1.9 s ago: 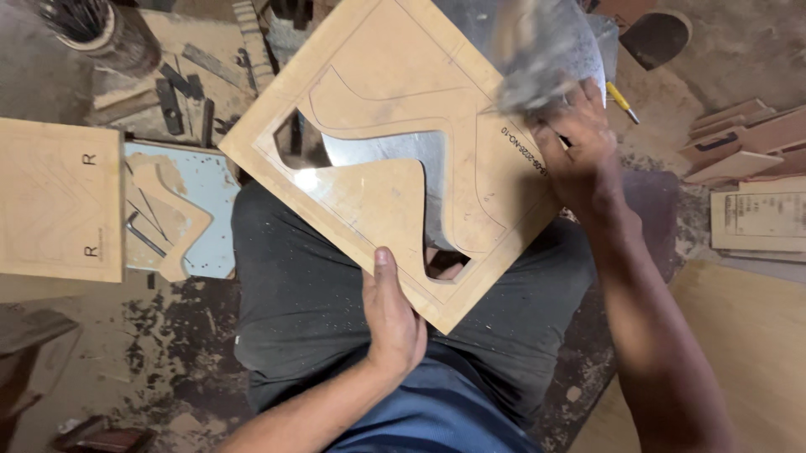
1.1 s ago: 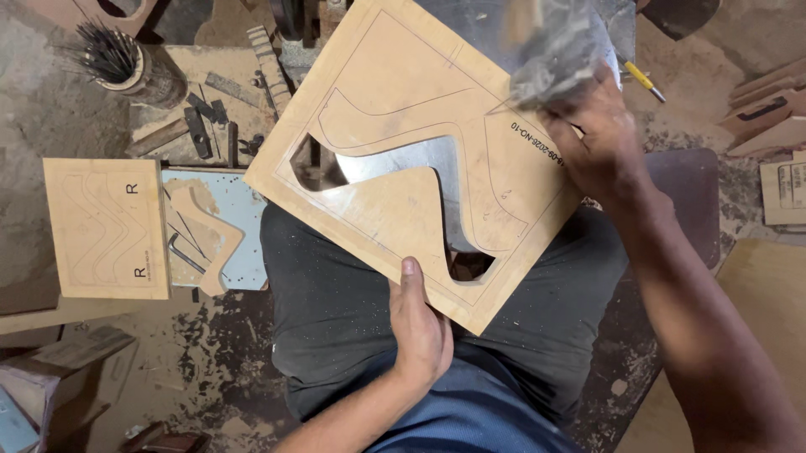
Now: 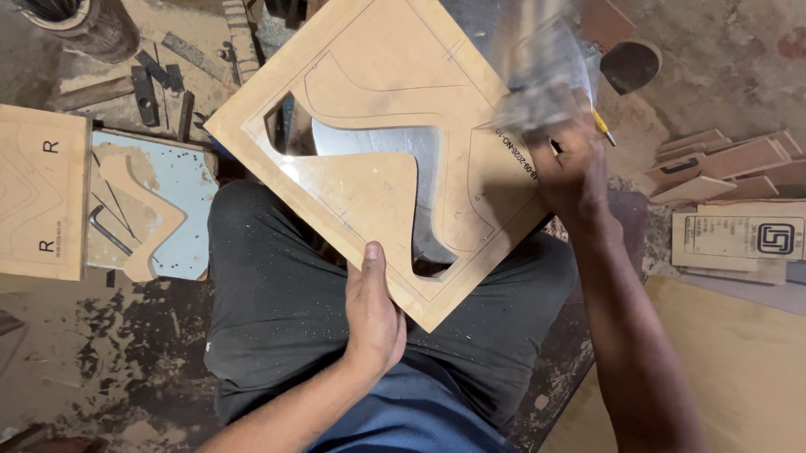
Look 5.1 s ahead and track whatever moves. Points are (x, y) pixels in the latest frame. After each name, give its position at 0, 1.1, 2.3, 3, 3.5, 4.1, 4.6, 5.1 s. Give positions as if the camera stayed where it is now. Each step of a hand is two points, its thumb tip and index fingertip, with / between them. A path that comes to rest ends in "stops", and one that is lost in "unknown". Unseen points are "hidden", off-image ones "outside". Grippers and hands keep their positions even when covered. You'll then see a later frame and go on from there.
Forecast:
wooden board with zigzag cutouts: (388, 151) (392, 150) (389, 134) (432, 115) (435, 118) (451, 107) (451, 105) (456, 98)
left hand: (370, 248)/(383, 223) (383, 241)/(385, 215) (378, 226)/(371, 202) (487, 302)/(464, 239) (482, 293)/(481, 237) (486, 289)/(484, 234) (486, 279)/(483, 226) (476, 271)/(475, 220)
right hand: (531, 134)/(526, 125) (535, 120)/(526, 109) (546, 102)/(543, 86) (574, 100)/(571, 80) (576, 114)/(563, 113) (616, 108)/(595, 99) (607, 101)/(604, 85) (592, 105)/(590, 96)

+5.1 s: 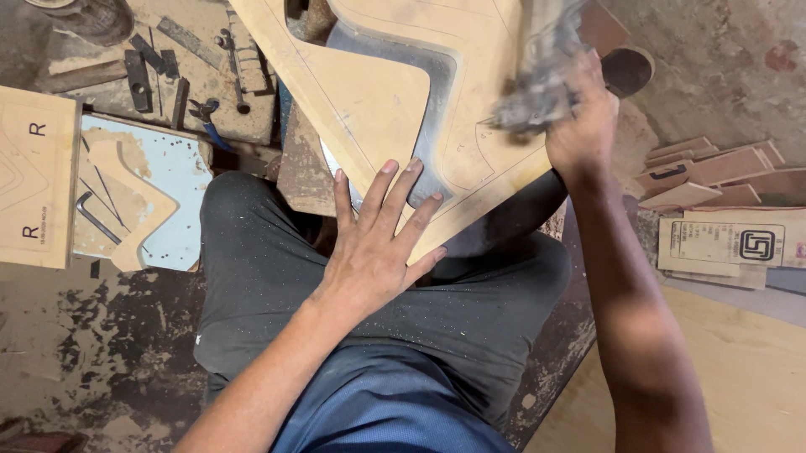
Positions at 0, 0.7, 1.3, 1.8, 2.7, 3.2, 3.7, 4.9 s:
wooden board with zigzag cutouts: (416, 69) (425, 73) (440, 68) (454, 72) (458, 73) (463, 77) (468, 80) (481, 96)
left hand: (442, 251)/(437, 198) (433, 246)/(424, 180) (437, 233)/(409, 150) (430, 227)/(407, 135) (430, 220)/(396, 121) (424, 219)/(400, 113) (417, 214)/(405, 100) (410, 212)/(415, 101)
right hand: (564, 71)/(563, 62) (558, 82)/(556, 57) (563, 93)/(560, 64) (564, 107)/(566, 69) (563, 126)/(570, 85) (562, 132)/(570, 97) (565, 146)/(581, 98) (558, 166)/(578, 125)

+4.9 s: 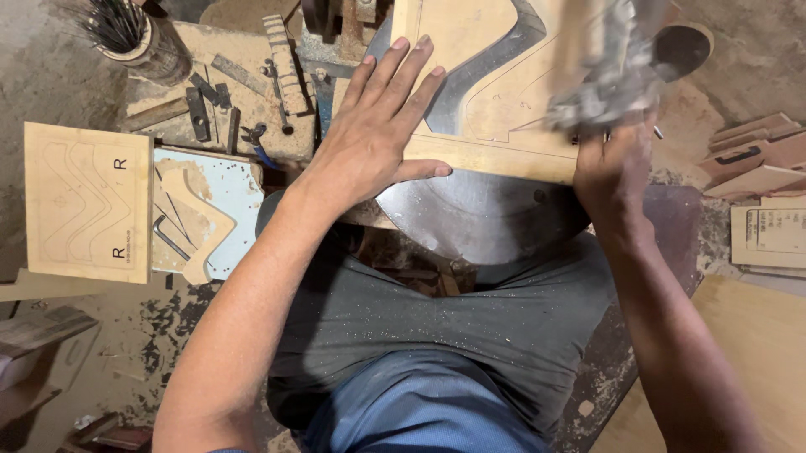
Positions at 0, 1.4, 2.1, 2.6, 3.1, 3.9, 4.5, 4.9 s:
wooden board with zigzag cutouts: (504, 57) (507, 43) (468, 50) (384, 93) (361, 124) (367, 132) (355, 115) (359, 108)
left hand: (447, 181)/(439, 70) (448, 158)/(434, 40) unknown
right hand: (595, 118)/(611, 72) (522, 141)/(581, 100) (530, 134)/(556, 75) (536, 100)/(551, 60) (522, 90)/(540, 48) (524, 93)/(549, 47) (519, 68)/(540, 18) (524, 76)/(545, 27)

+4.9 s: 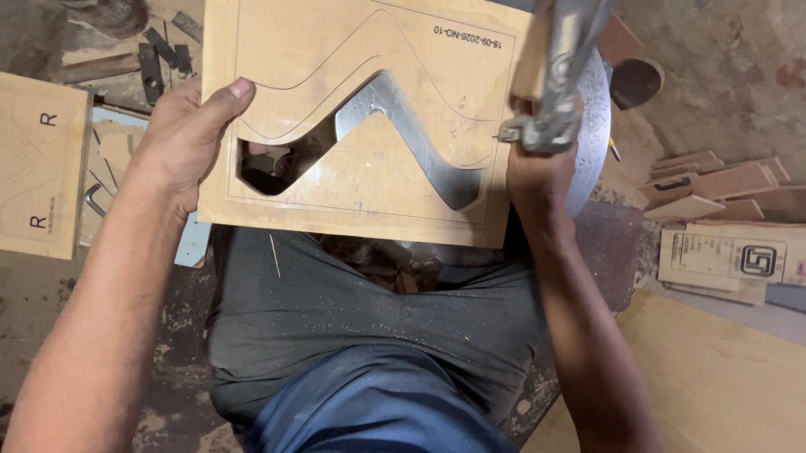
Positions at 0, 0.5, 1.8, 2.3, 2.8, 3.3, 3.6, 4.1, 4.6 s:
wooden board with zigzag cutouts: (365, 107) (360, 93) outside (271, 75) (231, 166) (303, 176) (328, 162) (313, 158) (295, 193)
zigzag wooden cutout piece: (380, 35) (353, 17) outside outside outside outside stops
metal scroll saw arm: (563, 73) (563, 73) (563, 73) (563, 73) (563, 73) (563, 73) (563, 73) (563, 73) (583, 32)
left hand: (245, 89)/(260, 86) (235, 74)/(250, 68) (138, 53)/(196, 35) (70, 257)/(73, 245) (86, 208)/(51, 207) (396, 192)/(398, 159) (420, 164)/(420, 158) (410, 156)/(408, 140) (317, 174)/(299, 135)
right hand: (522, 121)/(551, 82) (548, 141)/(566, 116) (384, 145)/(368, 149) (331, 208)/(315, 213) (303, 174)/(311, 135) (310, 246)/(322, 227) (417, 171)/(448, 134) (448, 24)/outside (597, 18)/(551, 36)

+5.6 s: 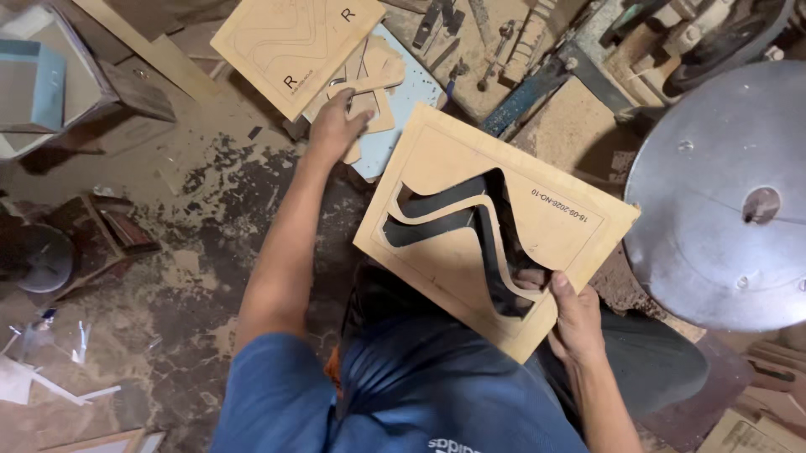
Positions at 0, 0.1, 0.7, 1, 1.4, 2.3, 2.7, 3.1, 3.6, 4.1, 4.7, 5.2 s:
wooden board with zigzag cutouts: (491, 229) (479, 226) (481, 216) (485, 209) (503, 205) (509, 191) (525, 198) (534, 209) (565, 331) outside outside (611, 452)
zigzag wooden cutout piece: (382, 121) (382, 121) (387, 92) (400, 105) (504, 118) (566, 196) (540, 205) (519, 199) (554, 324) outside (568, 448) (608, 446)
zigzag wooden cutout piece: (343, 91) (337, 91) (373, 93) (390, 101) (533, 119) (593, 279) (568, 320) (589, 293) (604, 406) outside outside outside
left hand: (375, 119)/(357, 93) (375, 124)/(356, 86) (383, 127)/(369, 116) (393, 132)/(381, 113) (460, 123)/(461, 102) (586, 219)/(572, 162) (499, 290)/(495, 275) (524, 277)/(547, 254) (572, 249)/(562, 230) outside/(693, 429) (519, 346)/(523, 323) (491, 185)/(493, 170)
right hand: (558, 274)/(530, 269) (548, 267)/(523, 264) (555, 279)/(536, 275) (556, 276)/(534, 269) (557, 280)/(527, 270) (557, 272)/(530, 251) (577, 284)/(540, 252) (573, 301)/(553, 273) (597, 413)/(577, 388) outside outside outside

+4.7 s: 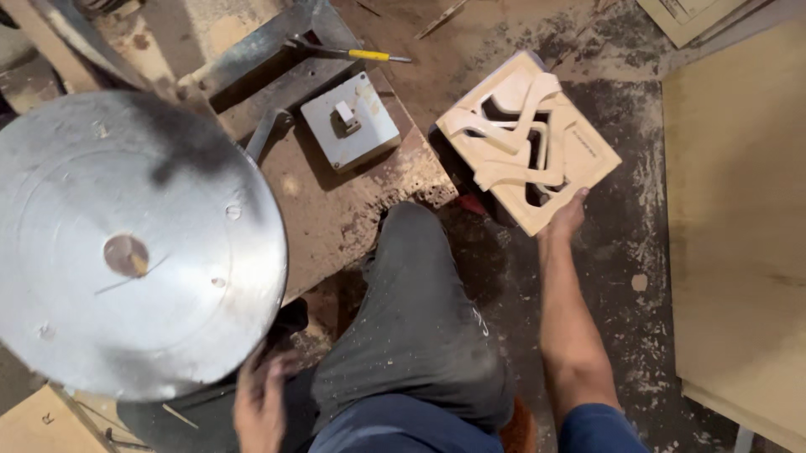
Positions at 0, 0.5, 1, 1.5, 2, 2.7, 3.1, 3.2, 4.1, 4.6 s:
wooden board with zigzag cutouts: (529, 142) (508, 102) hidden hidden hidden hidden hidden hidden hidden hidden
wooden board marked with two R letters: (50, 428) (50, 428) (50, 428) (14, 449) outside outside outside outside outside outside
zigzag wooden cutout piece: (514, 141) (500, 106) hidden hidden hidden hidden hidden hidden hidden hidden
zigzag wooden cutout piece: (552, 176) (531, 129) hidden hidden hidden hidden hidden hidden hidden hidden
left hand: (274, 366)/(262, 342) (111, 406)/(101, 397) (103, 333)/(116, 329) (83, 417)/(89, 406) (142, 439)/(142, 430) (201, 348)/(200, 345) (179, 393)/(181, 389) (177, 392)/(177, 389) (82, 394)/(69, 404) (60, 417)/(58, 418)
right hand: (588, 190)/(565, 181) (539, 153)/(535, 158) (396, 130)/(396, 127) (296, 152)/(296, 140) (198, 248)/(197, 242) outside (28, 277)/(4, 274) (98, 313)/(82, 313) (205, 385)/(178, 367) (250, 362)/(232, 360)

